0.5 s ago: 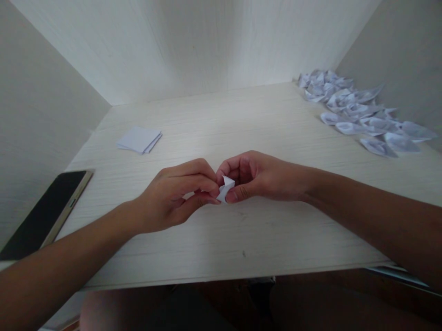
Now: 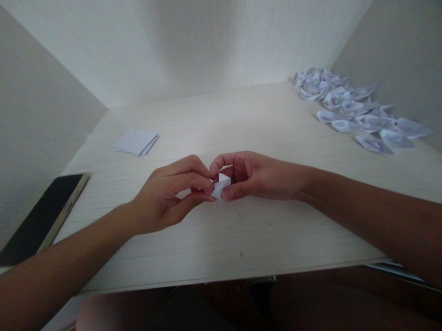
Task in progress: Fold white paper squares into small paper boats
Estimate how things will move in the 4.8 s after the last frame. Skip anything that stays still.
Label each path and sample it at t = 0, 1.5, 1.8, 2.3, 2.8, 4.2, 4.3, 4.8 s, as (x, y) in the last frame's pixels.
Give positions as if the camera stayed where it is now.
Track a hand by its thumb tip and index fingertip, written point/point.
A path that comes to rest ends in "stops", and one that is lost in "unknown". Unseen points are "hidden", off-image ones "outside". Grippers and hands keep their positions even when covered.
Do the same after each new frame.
small white folded paper boat: (221, 187) (213, 163) (212, 161) (212, 159) (214, 166) (214, 175) stops
left hand: (212, 196)/(214, 197) (214, 169)/(203, 153) (212, 169)/(204, 149) (211, 164)/(202, 149) (207, 171)/(211, 164) (206, 185)/(212, 182) (205, 184)/(211, 181) (200, 179)/(210, 182)
right hand: (221, 200)/(213, 181) (210, 176)/(204, 155) (207, 175)/(206, 157) (211, 169)/(207, 154) (217, 166)/(218, 170) (216, 179)/(213, 176) (215, 179)/(214, 176) (215, 176)/(205, 168)

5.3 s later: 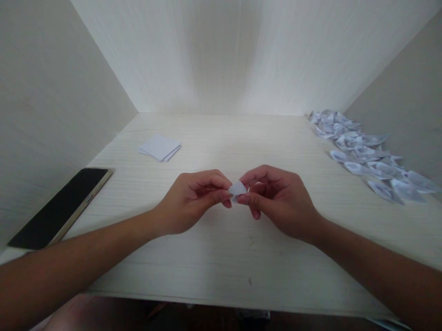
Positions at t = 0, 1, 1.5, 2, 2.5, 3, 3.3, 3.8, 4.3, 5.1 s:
small white folded paper boat: (238, 190) (236, 195) (239, 206) (234, 194) (232, 194) (235, 188) (237, 190) (234, 192) (231, 191) (231, 195)
left hand: (235, 196)/(236, 199) (239, 203)/(236, 200) (238, 209)/(240, 214) (233, 197)/(233, 196) (228, 196)/(227, 195) (225, 196)/(227, 196) (225, 200)/(226, 202) (221, 196)/(223, 201) (230, 197)/(224, 200) (225, 200)/(220, 205)
right hand: (232, 205)/(241, 187) (238, 192)/(243, 196) (240, 203)/(245, 203) (236, 199)/(239, 194) (245, 193)/(239, 201) (239, 193)/(233, 196) (238, 197)/(232, 197) (237, 193)/(234, 193) (239, 192)/(234, 197) (240, 195)/(242, 198)

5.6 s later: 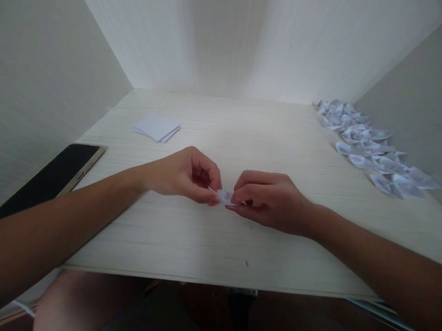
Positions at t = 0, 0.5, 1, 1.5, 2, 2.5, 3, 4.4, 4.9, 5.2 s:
small white folded paper boat: (224, 197) (226, 204) (230, 182) (232, 180) (232, 176) (233, 171) (235, 173) (231, 179) (232, 175) (240, 186)
left hand: (218, 202)/(213, 199) (225, 205)/(218, 204) (227, 188)/(224, 188) (229, 185)/(225, 174) (234, 181)/(227, 166) (232, 177)/(232, 170) (235, 181)/(239, 169) (224, 177)/(247, 166) (227, 174)/(246, 167) (233, 181)/(249, 182)
right hand: (230, 205)/(236, 207) (231, 206)/(239, 211) (234, 189)/(238, 191) (236, 185)/(237, 183) (234, 181)/(232, 182) (236, 178)/(241, 171) (241, 176)/(240, 180) (239, 186)/(239, 186) (243, 182)/(236, 183) (252, 194)/(241, 196)

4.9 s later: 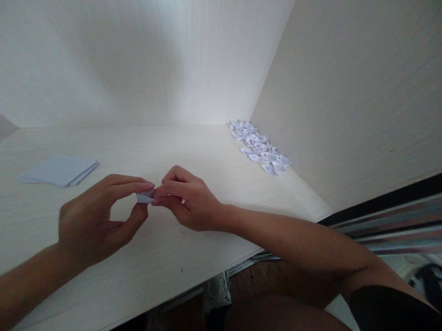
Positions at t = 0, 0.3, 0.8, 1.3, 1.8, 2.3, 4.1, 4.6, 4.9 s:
small white folded paper boat: (145, 197) (150, 204) (160, 216) (199, 181) (240, 140) (237, 142) hidden hidden hidden
white paper sheet: (59, 169) (59, 169) (59, 169) (59, 169) (59, 169) (59, 169) (77, 144) (192, 207) (202, 181)
left hand: (144, 196)/(155, 187) (147, 202)/(153, 199) (153, 219)/(152, 219) (198, 180)/(202, 180) (238, 142)/(240, 143) (233, 142)/(240, 139) (57, 131)/(50, 118) (160, 292)/(141, 233) unknown
right hand: (154, 200)/(152, 202) (161, 206)/(155, 212) (171, 220)/(161, 225) (180, 251)/(191, 239) (179, 278)/(197, 264) (183, 273)/(197, 264) (191, 244)/(199, 244) (232, 267)/(227, 230) (248, 218)/(247, 195)

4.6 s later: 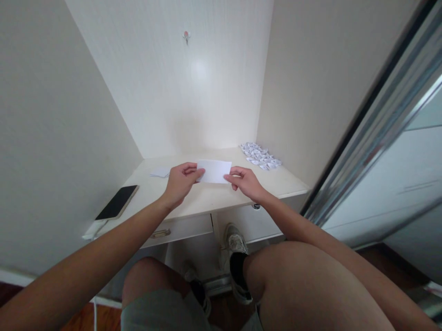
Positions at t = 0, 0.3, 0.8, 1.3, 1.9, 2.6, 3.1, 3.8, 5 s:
white paper sheet: (214, 171) (217, 160) (209, 161) (209, 167) (211, 167) (209, 172) (200, 170) (201, 173) (205, 172)
left hand: (206, 169)/(201, 168) (201, 166)/(196, 160) (199, 166)/(198, 158) (202, 168)/(199, 162) (209, 173)/(211, 168) (212, 173)/(212, 170) (204, 159)/(201, 157) (205, 160)/(201, 162) (209, 162)/(207, 161)
right hand: (223, 175)/(226, 177) (225, 161)/(231, 164) (212, 159)/(216, 162) (215, 165)/(219, 167) (216, 160)/(215, 162) (213, 168)/(215, 161) (214, 169)/(208, 162) (211, 168)/(209, 169) (208, 163)/(212, 162)

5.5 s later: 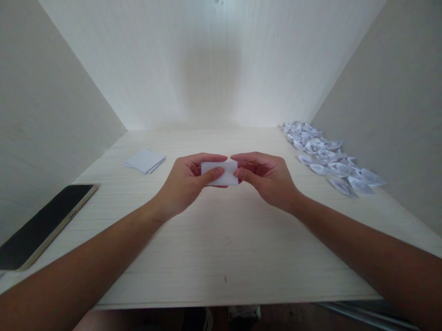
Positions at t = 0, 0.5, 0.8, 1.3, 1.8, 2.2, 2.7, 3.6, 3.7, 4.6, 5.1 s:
white paper sheet: (220, 174) (220, 176) (219, 178) (219, 181) (218, 180) (219, 176) (224, 174) (230, 187) (229, 191) (231, 208) (234, 185)
left hand: (228, 168)/(227, 159) (227, 170)/(226, 161) (228, 172)/(228, 163) (231, 175)/(232, 168) (231, 174)/(230, 168) (227, 171)/(226, 160) (226, 167)/(221, 158) (224, 183)/(224, 168) (224, 186)/(225, 170) (221, 202)/(226, 190) (223, 179)/(223, 175)
right hand: (232, 174)/(230, 160) (231, 177)/(232, 163) (231, 178)/(232, 164) (229, 179)/(236, 167) (226, 179)/(233, 170) (231, 170)/(233, 166) (230, 168)/(233, 163) (228, 180)/(234, 185) (226, 183)/(233, 189) (219, 197)/(235, 201) (231, 171)/(244, 181)

